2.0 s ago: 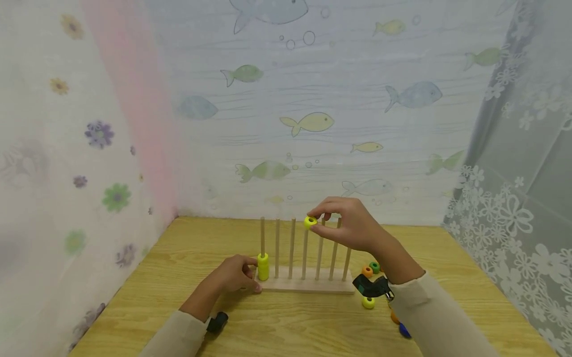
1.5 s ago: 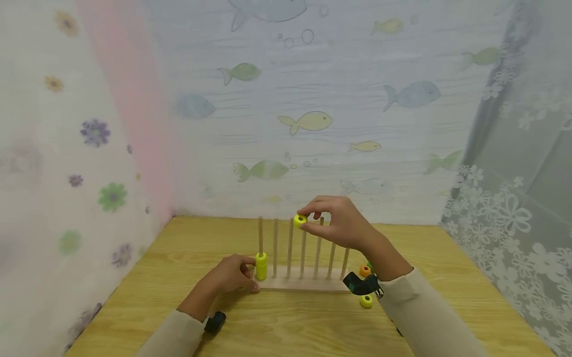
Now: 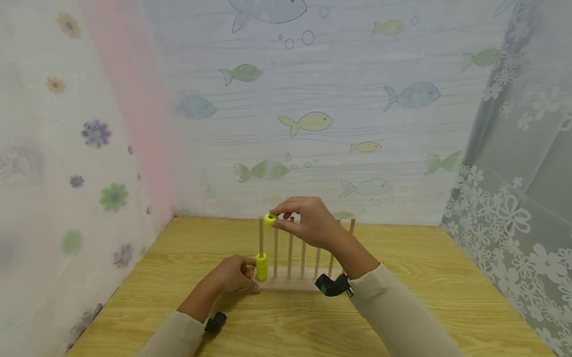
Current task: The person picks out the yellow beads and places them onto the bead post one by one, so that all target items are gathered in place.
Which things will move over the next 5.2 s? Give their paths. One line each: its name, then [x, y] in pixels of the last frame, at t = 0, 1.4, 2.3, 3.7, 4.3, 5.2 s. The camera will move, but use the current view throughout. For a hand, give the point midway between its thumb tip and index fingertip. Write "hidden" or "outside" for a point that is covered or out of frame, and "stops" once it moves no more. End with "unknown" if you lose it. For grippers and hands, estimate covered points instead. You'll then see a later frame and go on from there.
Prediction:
yellow bead: [269, 220] [261, 213] [260, 214] [260, 218] [261, 251] [261, 251]

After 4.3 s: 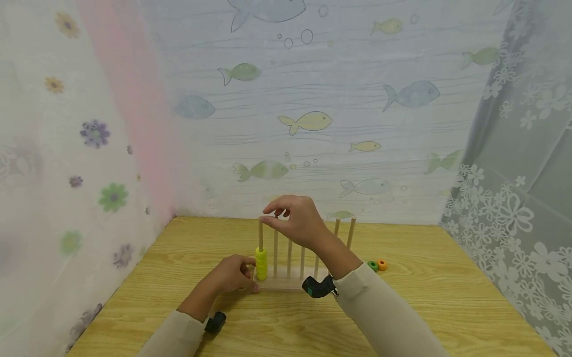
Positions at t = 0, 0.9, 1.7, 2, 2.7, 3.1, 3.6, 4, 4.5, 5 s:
right hand: [259, 217] [270, 219] [287, 227] [295, 233] [311, 248] [322, 251] [343, 250] [363, 257] [382, 265] [390, 286]

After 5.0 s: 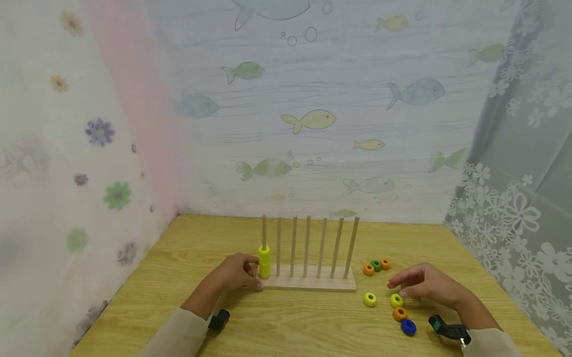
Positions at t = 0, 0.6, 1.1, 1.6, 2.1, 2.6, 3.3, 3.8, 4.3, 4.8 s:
yellow bead: [396, 300] [396, 299] [394, 295] [394, 294] [393, 292] [391, 289] [392, 280] [391, 273] [389, 268] [383, 256]
right hand: [394, 285] [392, 293] [390, 289] [391, 293] [389, 291] [387, 287] [388, 280] [387, 274] [384, 269] [379, 258]

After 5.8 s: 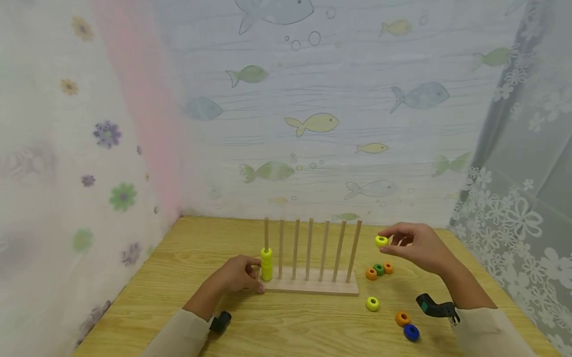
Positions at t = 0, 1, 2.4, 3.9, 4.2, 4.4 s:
yellow bead: [382, 241] [380, 228] [366, 217] [340, 215] [333, 214] [330, 215]
right hand: [377, 243] [376, 230] [363, 219] [336, 217] [330, 217] [326, 217]

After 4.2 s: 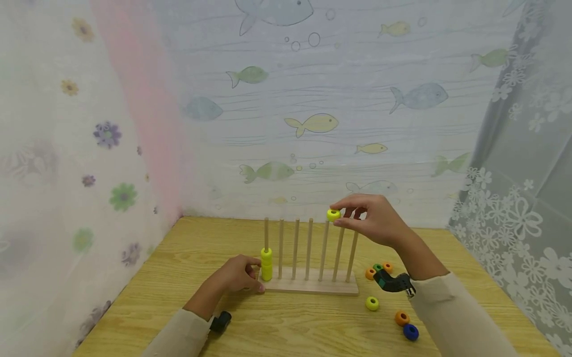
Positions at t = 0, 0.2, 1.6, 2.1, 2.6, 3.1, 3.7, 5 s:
yellow bead: [333, 214] [330, 215] [306, 216] [296, 216] [285, 217] [277, 216] stops
right hand: [330, 217] [326, 217] [303, 219] [293, 219] [282, 220] [274, 219] stops

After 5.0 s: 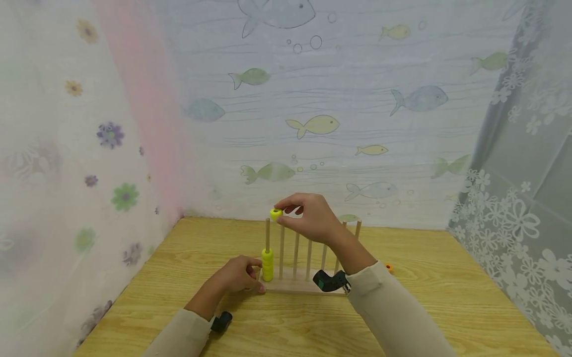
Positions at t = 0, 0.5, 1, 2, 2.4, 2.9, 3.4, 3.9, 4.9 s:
yellow bead: [276, 214] [269, 215] [268, 218] [268, 249] stops
right hand: [273, 216] [267, 218] [267, 220] [272, 221] [272, 218] [278, 208] [303, 215] [316, 218] [333, 230]

